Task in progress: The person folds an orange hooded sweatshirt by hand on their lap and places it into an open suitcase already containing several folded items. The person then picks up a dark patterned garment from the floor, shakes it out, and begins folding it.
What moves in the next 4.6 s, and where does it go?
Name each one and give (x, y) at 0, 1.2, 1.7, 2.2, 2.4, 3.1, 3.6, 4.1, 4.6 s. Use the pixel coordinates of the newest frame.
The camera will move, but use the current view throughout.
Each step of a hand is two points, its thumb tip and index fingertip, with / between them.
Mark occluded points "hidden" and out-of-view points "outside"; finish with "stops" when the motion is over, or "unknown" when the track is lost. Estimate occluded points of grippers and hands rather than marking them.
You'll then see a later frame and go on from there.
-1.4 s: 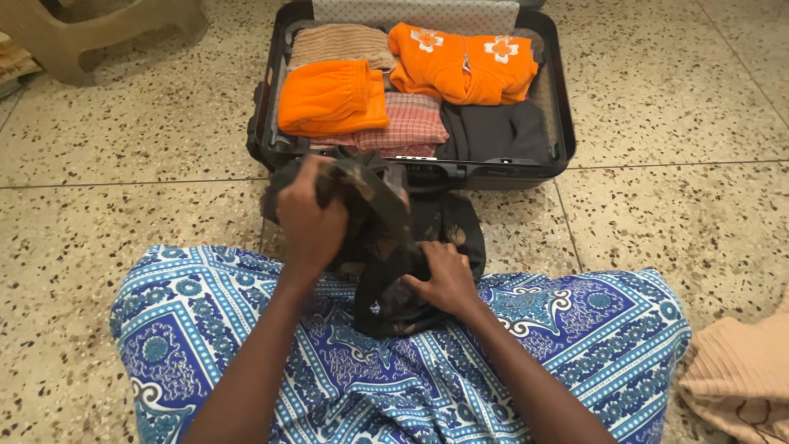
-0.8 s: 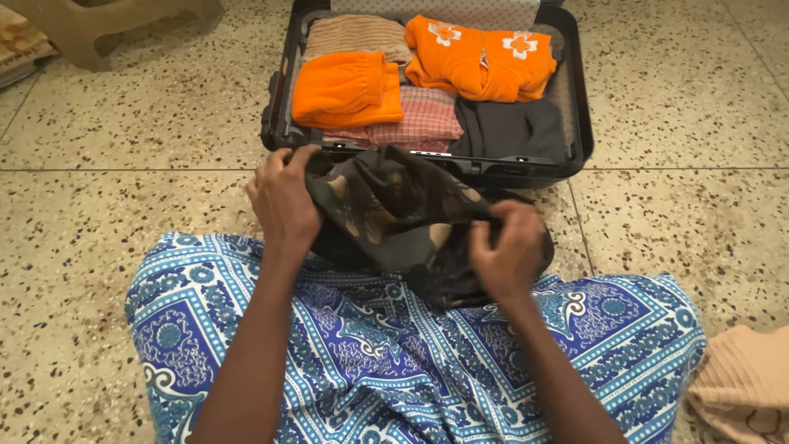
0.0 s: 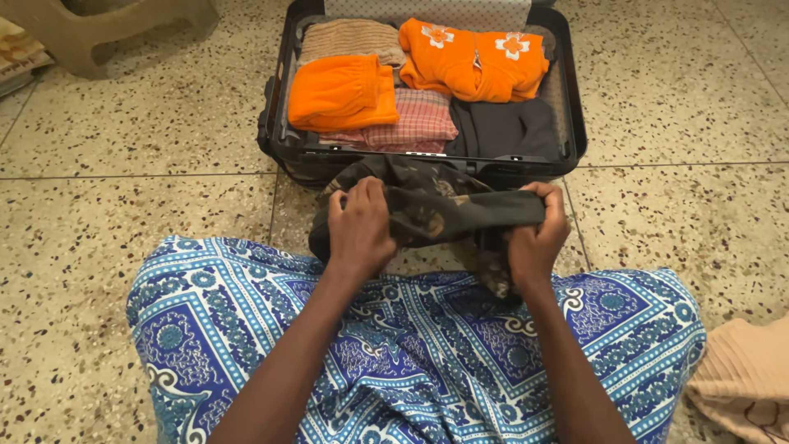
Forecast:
dark leaf-patterned garment: (432, 216) (413, 252) (416, 265) (415, 271) (415, 272) (423, 252) (420, 269) stops
left hand: (401, 234)/(386, 183) (363, 266)/(342, 240) (386, 235)/(378, 199) (373, 239)/(350, 200) (371, 239)/(344, 222) (352, 214)/(352, 194) (371, 233)/(348, 223) (357, 235)/(343, 234) (345, 242)/(342, 238)
right hand: (526, 210)/(522, 196) (474, 249)/(477, 260) (463, 260)/(456, 249) (469, 245)/(481, 211) (471, 242)/(497, 194) (513, 210)/(519, 203) (497, 227)/(508, 221) (505, 230)/(526, 205) (507, 229)/(522, 216)

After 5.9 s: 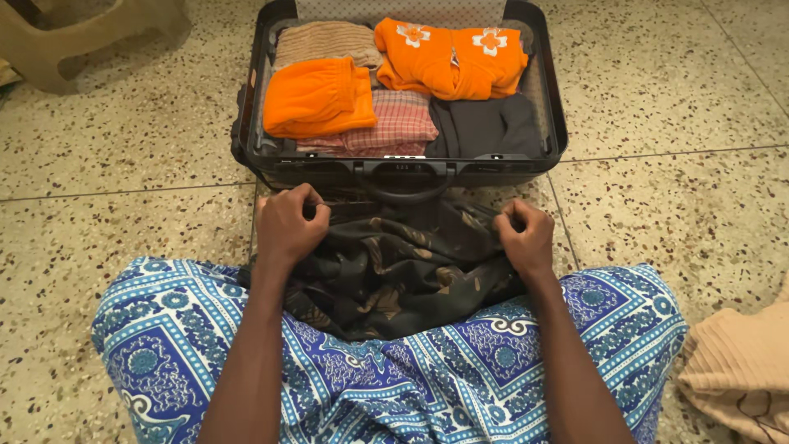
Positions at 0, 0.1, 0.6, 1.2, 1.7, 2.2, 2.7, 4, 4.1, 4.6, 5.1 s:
dark leaf-patterned garment: (397, 269) (399, 268) (403, 248) (407, 240) (410, 221) (420, 216) (411, 212) (425, 288) (423, 293) (416, 287) (412, 288)
left hand: (321, 206)/(317, 206) (313, 206)/(310, 209) (343, 201)/(332, 205) (409, 273)/(380, 257) (370, 235)/(375, 221) (354, 243)/(338, 216) (273, 205)/(257, 186) (382, 310)/(355, 303) (386, 318)/(351, 314) (321, 225)/(284, 224) (306, 223)/(274, 212)
right hand: (503, 216)/(507, 221) (517, 217)/(516, 227) (499, 197)/(511, 199) (437, 269)/(432, 255) (452, 252)/(462, 214) (545, 219)/(536, 191) (549, 201)/(550, 185) (481, 271)/(487, 263) (464, 261)/(470, 246) (418, 303)/(410, 299) (410, 293)/(407, 287)

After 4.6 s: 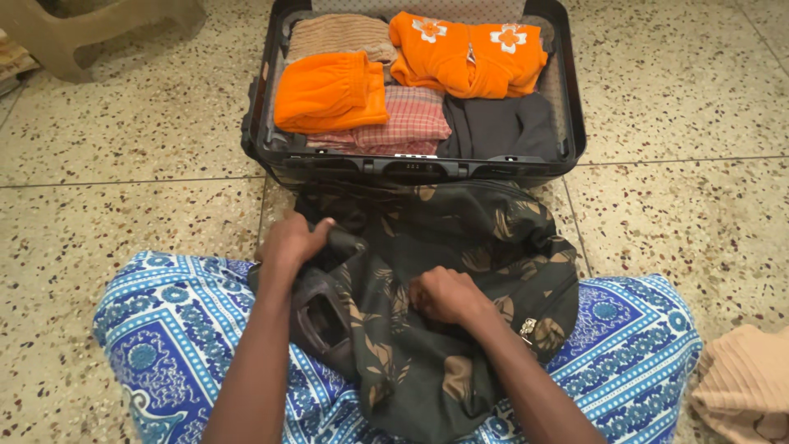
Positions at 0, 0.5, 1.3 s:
left hand: (331, 223)/(293, 221) (316, 220)/(284, 208) (306, 225)/(276, 203)
right hand: (427, 306)/(418, 302) (419, 296)/(416, 289) (469, 213)/(479, 197)

